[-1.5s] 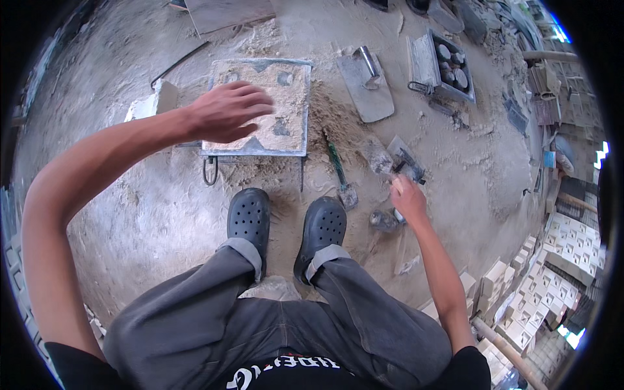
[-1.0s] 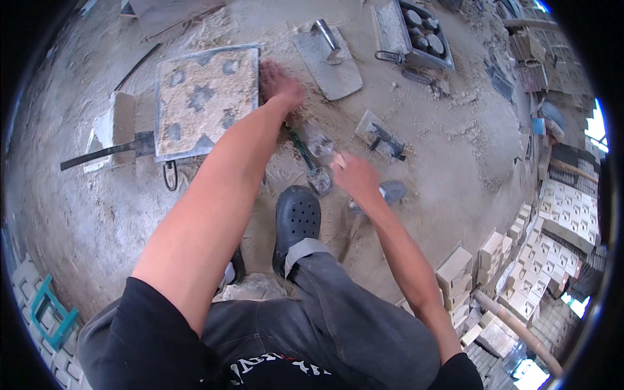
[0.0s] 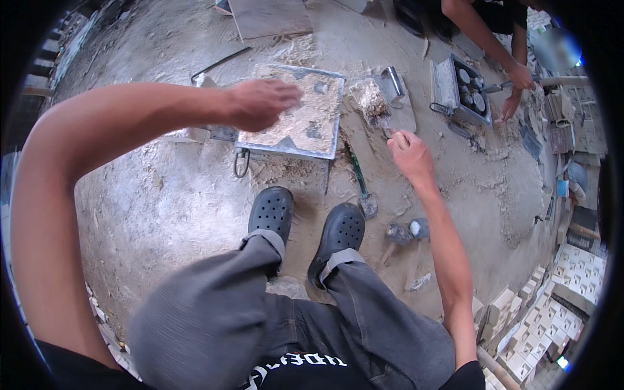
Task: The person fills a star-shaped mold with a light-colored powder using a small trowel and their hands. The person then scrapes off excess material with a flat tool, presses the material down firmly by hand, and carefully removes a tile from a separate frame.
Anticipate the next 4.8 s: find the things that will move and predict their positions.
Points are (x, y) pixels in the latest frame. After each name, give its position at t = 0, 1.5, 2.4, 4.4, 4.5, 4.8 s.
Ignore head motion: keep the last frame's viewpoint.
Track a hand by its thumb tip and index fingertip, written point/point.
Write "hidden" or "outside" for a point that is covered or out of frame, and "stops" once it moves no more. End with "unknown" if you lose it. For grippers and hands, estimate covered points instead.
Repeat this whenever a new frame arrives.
wooden-handled rectangular trowel: (384, 125) (293, 98) (289, 99) (299, 131) (301, 134) (303, 151)
left hand: (278, 111)/(298, 96) (256, 72)/(265, 66) (314, 54)/(307, 47) (247, 58)/(242, 51) (244, 61)/(240, 55) (244, 110)/(238, 106)
right hand: (392, 139)/(398, 134) (294, 109)/(306, 100) (284, 105)/(291, 99) (301, 141)/(302, 133) (301, 147)/(303, 137) (320, 162)/(302, 142)

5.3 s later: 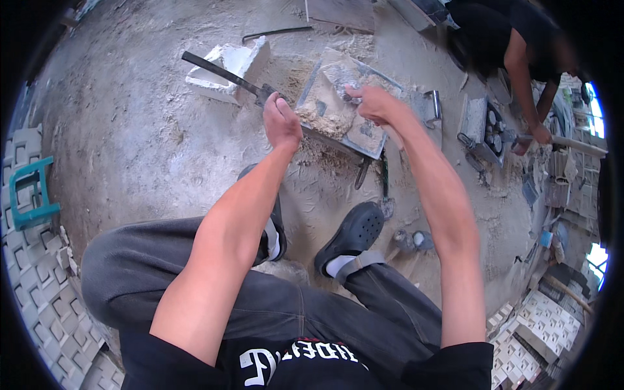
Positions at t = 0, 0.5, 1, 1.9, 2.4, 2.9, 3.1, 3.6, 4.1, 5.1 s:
wooden-handled rectangular trowel: (353, 93) (340, 137) (346, 86) (407, 163) (409, 164) (346, 153) (360, 146) (370, 133) (413, 146) (401, 192)
left hand: (282, 99)/(277, 93) (281, 111)/(279, 106) (288, 129)/(276, 117) (339, 135)/(321, 102) (387, 112)/(383, 82) (293, 87)/(293, 77) (293, 149)/(285, 137) (324, 98)/(319, 82) (381, 150)/(374, 115) (411, 129)/(402, 110)
right hand: (370, 112)/(349, 92) (372, 150)/(341, 130) (371, 100)/(345, 84) (427, 182)/(404, 162) (408, 177)/(406, 159) (361, 164)/(348, 155) (377, 156)/(360, 149) (385, 142)/(371, 137) (423, 161)/(415, 150) (393, 194)/(400, 193)

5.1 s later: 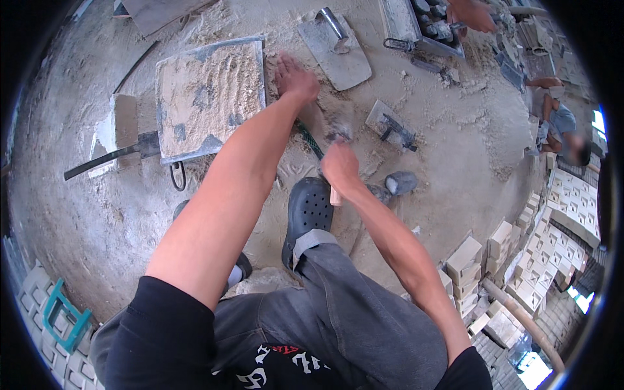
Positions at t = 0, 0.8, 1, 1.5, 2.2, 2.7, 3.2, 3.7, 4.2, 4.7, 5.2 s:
wooden-handled rectangular trowel: (338, 142) (330, 93) (313, 107) (319, 121) (329, 115) (331, 93) (272, 54) (290, 50) (272, 106) (244, 83) (249, 95)
left hand: (312, 68)/(291, 54) (298, 96)/(273, 83) (298, 99)/(276, 86) (310, 98)/(297, 84) (314, 111)/(304, 103) (312, 115)/(304, 115) (232, 83)/(230, 78) (245, 56)/(219, 33) (222, 45)/(226, 26) (261, 16)/(254, 31) (268, 23)/(253, 7)
right hand: (329, 151)/(338, 144) (328, 104)/(332, 103) (314, 111)/(319, 113) (316, 132)/(316, 129) (326, 124)/(329, 125) (332, 101)/(332, 102) (281, 78)/(277, 60) (294, 71)/(297, 52) (282, 119)/(280, 106) (244, 100)/(246, 99) (238, 105)/(247, 105)

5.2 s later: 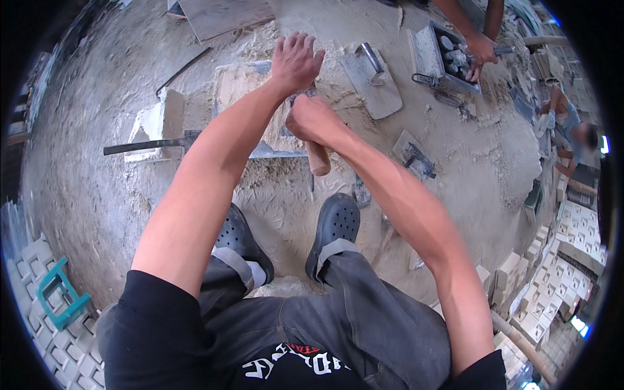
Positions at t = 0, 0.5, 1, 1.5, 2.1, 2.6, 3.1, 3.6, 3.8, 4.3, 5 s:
wooden-handled rectangular trowel: (307, 112) (303, 161) (339, 119) (289, 99) (303, 157) (303, 92) (317, 141) (364, 125) (326, 91) (325, 153) (307, 91)
left hand: (326, 52)/(314, 35) (291, 77)/(268, 58) (291, 92)/(274, 68) (270, 90)/(268, 64) (288, 142)/(286, 114) (255, 92)/(241, 72) (268, 99)/(257, 76) (332, 107)/(321, 75) (316, 164)/(321, 130) (287, 126)/(282, 93) (274, 204)/(283, 168)
right hand: (297, 119)/(304, 120) (296, 177)/(300, 174) (336, 125)/(335, 113) (283, 115)/(287, 115) (301, 170)/(305, 167) (313, 102)/(312, 101) (319, 160)/(320, 146) (365, 138)/(360, 128) (331, 104)/(330, 101) (329, 170)/(333, 154) (318, 110)/(319, 106)

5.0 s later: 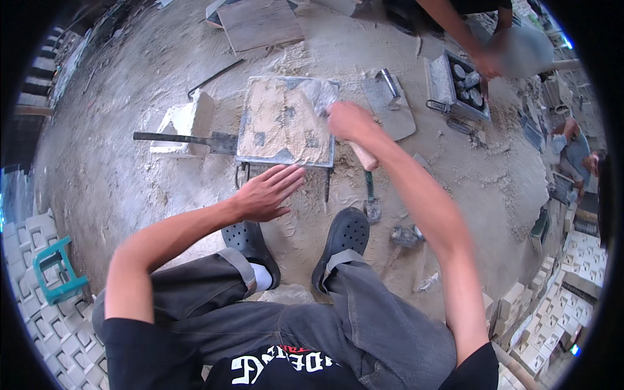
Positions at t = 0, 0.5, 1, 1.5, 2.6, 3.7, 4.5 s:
wooden-handled rectangular trowel: (330, 109) (342, 175) (324, 113) (311, 148) (368, 200) (363, 188) (334, 98)
left hand: (290, 210)/(302, 177) (181, 140)/(176, 141) (252, 131)/(244, 112) (270, 110)/(260, 87) (339, 134)/(341, 127) (359, 168)/(354, 149) (259, 83)/(257, 73)
right hand: (338, 127)/(339, 124) (349, 191)/(346, 178) (331, 126)/(325, 115) (314, 160)/(317, 154) (377, 209)/(379, 209) (360, 182)/(360, 184) (340, 111)/(344, 113)

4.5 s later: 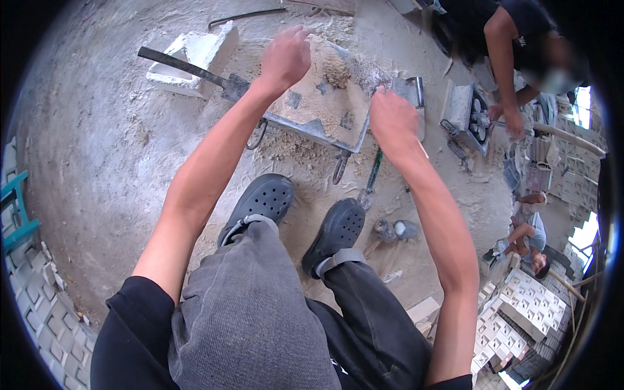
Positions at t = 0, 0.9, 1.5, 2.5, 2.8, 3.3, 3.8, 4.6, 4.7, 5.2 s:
wooden-handled rectangular trowel: (379, 88) (338, 92) (333, 111) (318, 210) (335, 184) (351, 93) (341, 125) (334, 168) (346, 120) (324, 130)
left hand: (308, 41)/(307, 29) (317, 78)/(336, 67) (315, 102)/(329, 88) (298, 192)/(314, 178) (316, 168)/(333, 149) (330, 93)/(345, 80) (323, 125)/(339, 107) (297, 167)/(314, 146) (292, 150)/(303, 125) (274, 103)/(272, 73)
right hand: (382, 103)/(382, 105) (331, 99)/(332, 96) (325, 126)/(326, 121) (318, 221)/(320, 209) (331, 199)/(334, 182) (349, 104)/(349, 103) (338, 135)/(336, 131) (334, 184)/(334, 172) (343, 131)/(343, 125) (318, 146)/(321, 143)

